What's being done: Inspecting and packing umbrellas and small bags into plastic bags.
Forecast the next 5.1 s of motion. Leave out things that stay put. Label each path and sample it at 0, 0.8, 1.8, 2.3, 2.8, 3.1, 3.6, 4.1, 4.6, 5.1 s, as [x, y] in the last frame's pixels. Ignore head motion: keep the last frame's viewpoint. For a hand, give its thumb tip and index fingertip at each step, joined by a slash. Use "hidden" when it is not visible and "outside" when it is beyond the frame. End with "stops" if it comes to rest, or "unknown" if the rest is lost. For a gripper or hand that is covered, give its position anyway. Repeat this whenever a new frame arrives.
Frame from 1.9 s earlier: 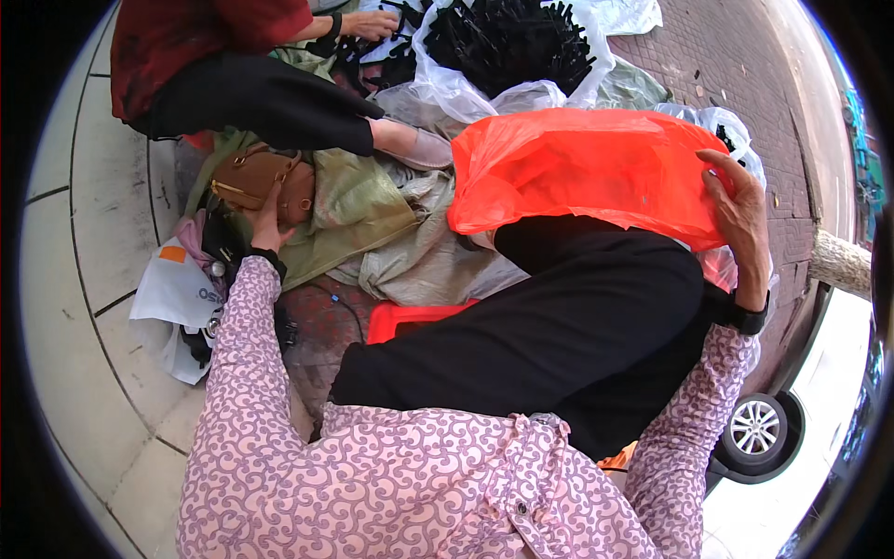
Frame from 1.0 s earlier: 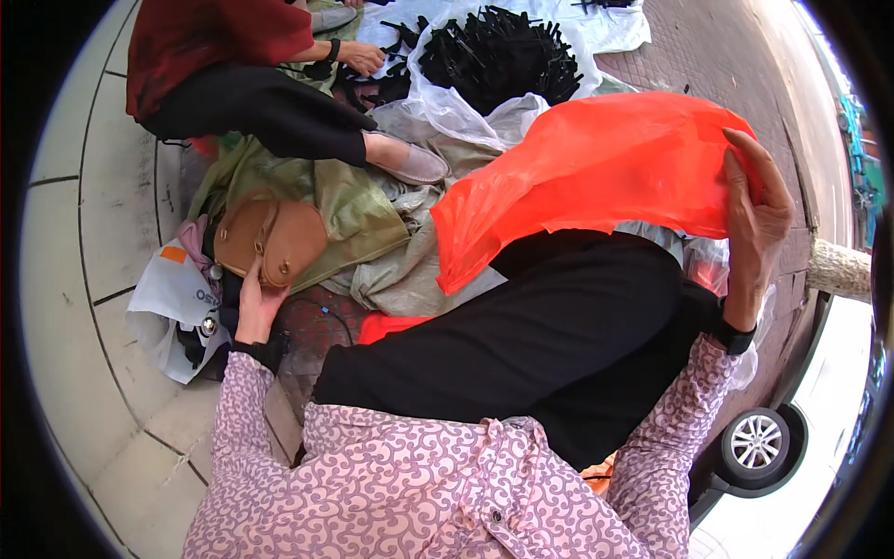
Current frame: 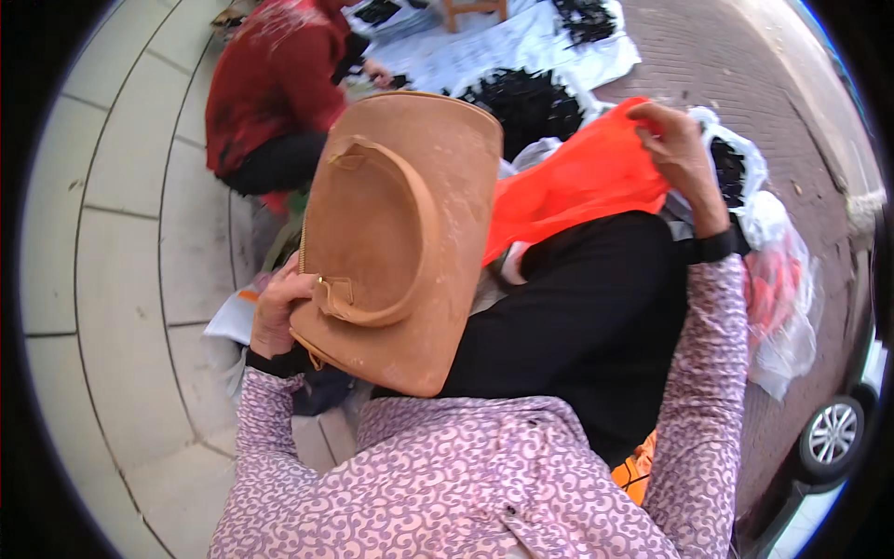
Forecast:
red plastic bag: [580, 179] [638, 173] [618, 187] [617, 196] [618, 172] [614, 134] [584, 187] [557, 200] [563, 189] [647, 48]
brown leather handbag: [398, 238] [547, 162] [438, 203] [385, 310] [427, 326] stops
left hand: [316, 281]/[334, 241] [503, 135]/[507, 139] [376, 202]/[386, 205] [363, 315]/[363, 302] [561, 186]/[589, 182] [602, 155]/[611, 142] [573, 157]/[582, 145] [539, 228]/[551, 219] [566, 154]/[574, 142] [548, 153]/[552, 140]
right hand: [642, 128]/[635, 113] [654, 133]/[639, 121] [683, 145]/[672, 130] [681, 143]/[673, 130] [657, 134]/[645, 119] [597, 150]/[573, 136] [686, 114]/[658, 95] [637, 110]/[615, 103] [601, 118]/[578, 110] [567, 232]/[539, 195]

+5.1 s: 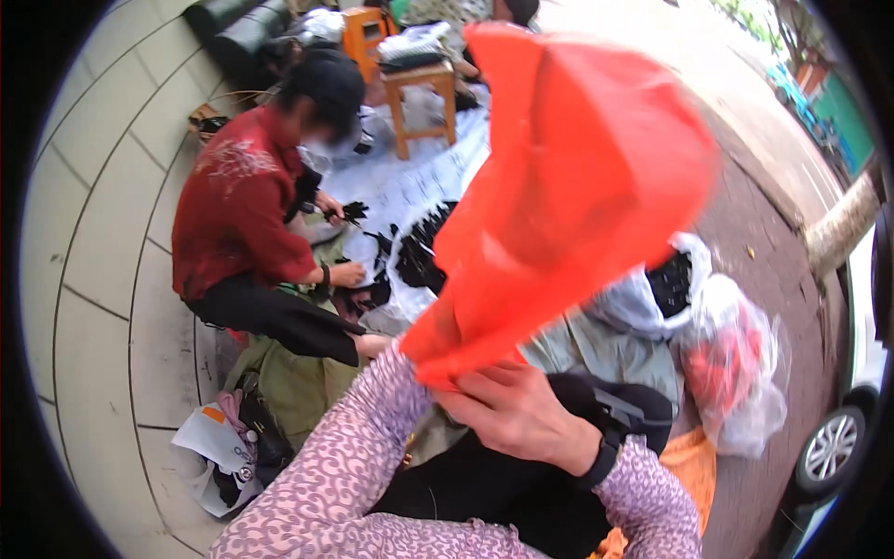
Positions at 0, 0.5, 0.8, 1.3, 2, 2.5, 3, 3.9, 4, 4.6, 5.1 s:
red plastic bag: [566, 189] [533, 167] [493, 264] [489, 319] [481, 335] [471, 274] [487, 293] [449, 317] [451, 323] [479, 343] [466, 345]
brown leather handbag: [371, 469] [371, 469] [371, 469] [371, 469] [328, 449] [448, 355] [454, 350] hidden hidden [465, 349] [465, 349]
left hand: [474, 304]/[479, 287] [514, 256]/[518, 229] [476, 366]/[491, 348] [334, 482]/[303, 449] [309, 472]/[305, 448] [420, 356]/[427, 336] [462, 302]/[472, 298] [481, 298]/[482, 285] [484, 299]/[484, 286] [380, 434]/[396, 432] [277, 451]/[266, 457]
right hand: [473, 415]/[439, 393] [530, 335]/[512, 322] [604, 259]/[584, 238] [577, 267]/[570, 251] [551, 275]/[542, 265] [526, 282]/[515, 274] [508, 313]/[487, 307] [507, 317]/[479, 313] [511, 311]/[484, 307] [560, 275]/[553, 265] [548, 280]/[545, 271]

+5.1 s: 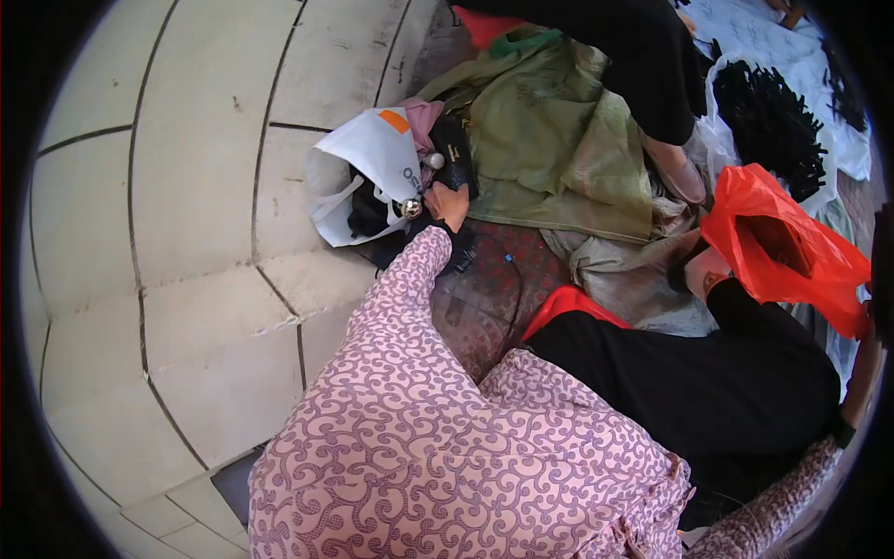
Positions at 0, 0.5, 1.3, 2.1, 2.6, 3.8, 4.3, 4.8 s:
red plastic bag: [782, 245] [788, 253] [785, 242] [781, 236] [789, 242] [783, 248] [800, 264] [862, 390]
black woven handbag: [453, 151] [460, 146] [477, 134] [350, 78] [313, 12] [358, 148] [519, 137] [764, 158]
left hand: [464, 187]/[443, 188] [464, 175]/[452, 178] [452, 160]/[443, 173] [236, 115]/[257, 95] [70, 178]/[86, 107] [320, 131]/[314, 146] [419, 119]/[436, 100] unknown

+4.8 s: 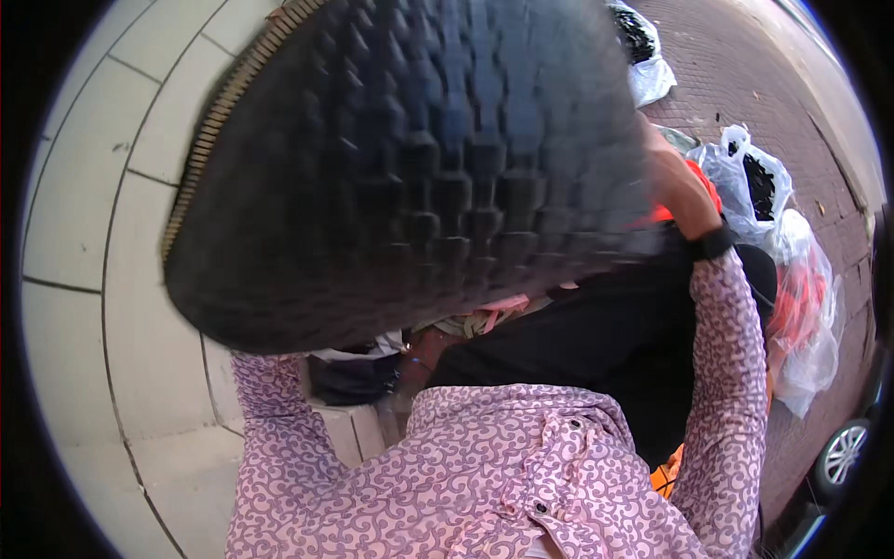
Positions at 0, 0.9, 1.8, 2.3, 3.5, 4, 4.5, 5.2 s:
red plastic bag: [694, 189] [672, 166] [601, 198] [648, 204] [594, 167] [600, 184] [602, 197] [690, 215]
black woven handbag: [412, 168] [534, 109] [618, 117] [588, 142] [575, 198] stops
pink folding umbrella: [506, 305] [506, 305] [506, 305] [506, 305] [506, 305] [506, 305] [442, 244] [456, 250]
left hand: [227, 162]/[255, 130] [477, 75]/[475, 89] [594, 214]/[567, 158] [545, 146]/[539, 143] [549, 134]/[550, 141] [576, 171]/[582, 176] [494, 253]/[488, 228] [456, 263]/[454, 253]
right hand: [584, 141]/[588, 86] [648, 226]/[633, 159] [715, 151]/[715, 130] [644, 155]/[639, 144] [711, 194]/[705, 185] [742, 166]/[735, 159] [722, 167]/[716, 165] [699, 176]/[700, 176]

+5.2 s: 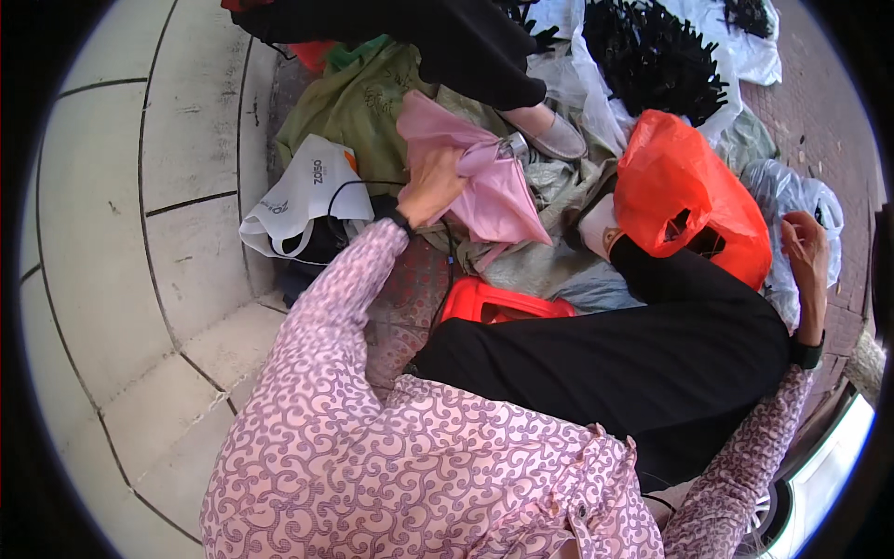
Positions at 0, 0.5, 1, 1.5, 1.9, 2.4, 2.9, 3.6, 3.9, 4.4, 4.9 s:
pink folding umbrella: [472, 170] [639, 194] hidden hidden hidden hidden hidden hidden hidden hidden hidden
left hand: [465, 174]/[464, 159] [561, 246]/[605, 214] [794, 502]/[810, 497] unknown
right hand: [785, 224]/[784, 220] [719, 294]/[722, 251] unknown

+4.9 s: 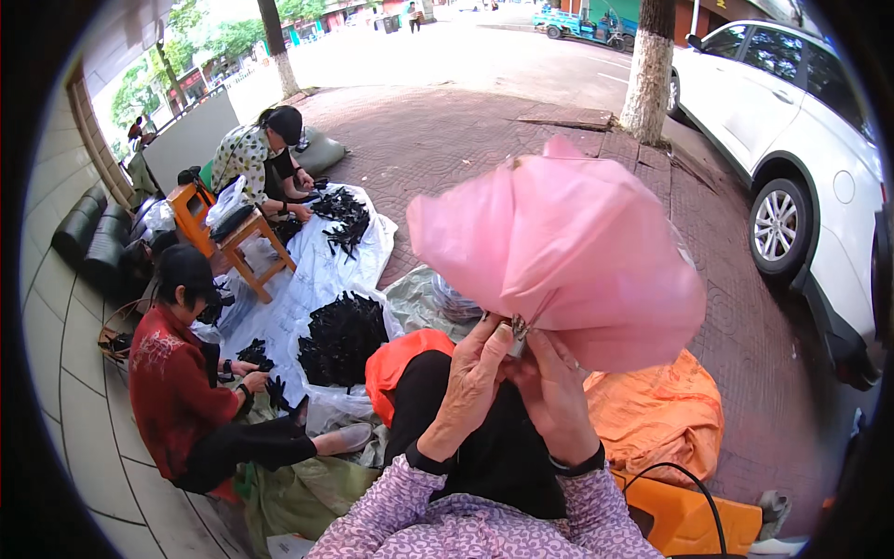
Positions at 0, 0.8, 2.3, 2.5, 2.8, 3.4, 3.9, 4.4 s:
pink folding umbrella: [559, 252] [523, 265] [496, 228] [481, 195] [474, 197] [475, 166] [511, 191] [474, 198]
left hand: [502, 328]/[517, 307] [507, 332]/[515, 327] [478, 303]/[497, 305] [471, 288]/[484, 267] [474, 287]/[474, 264] [484, 325]/[468, 284] [479, 307]/[503, 319] [501, 322]/[496, 334]
right hand: [536, 327]/[522, 317] [526, 325]/[525, 327] [504, 293]/[498, 281] [494, 270]/[490, 257] [483, 274]/[475, 268] [513, 221]/[501, 221] [506, 235]/[492, 241] [496, 226]/[487, 240]

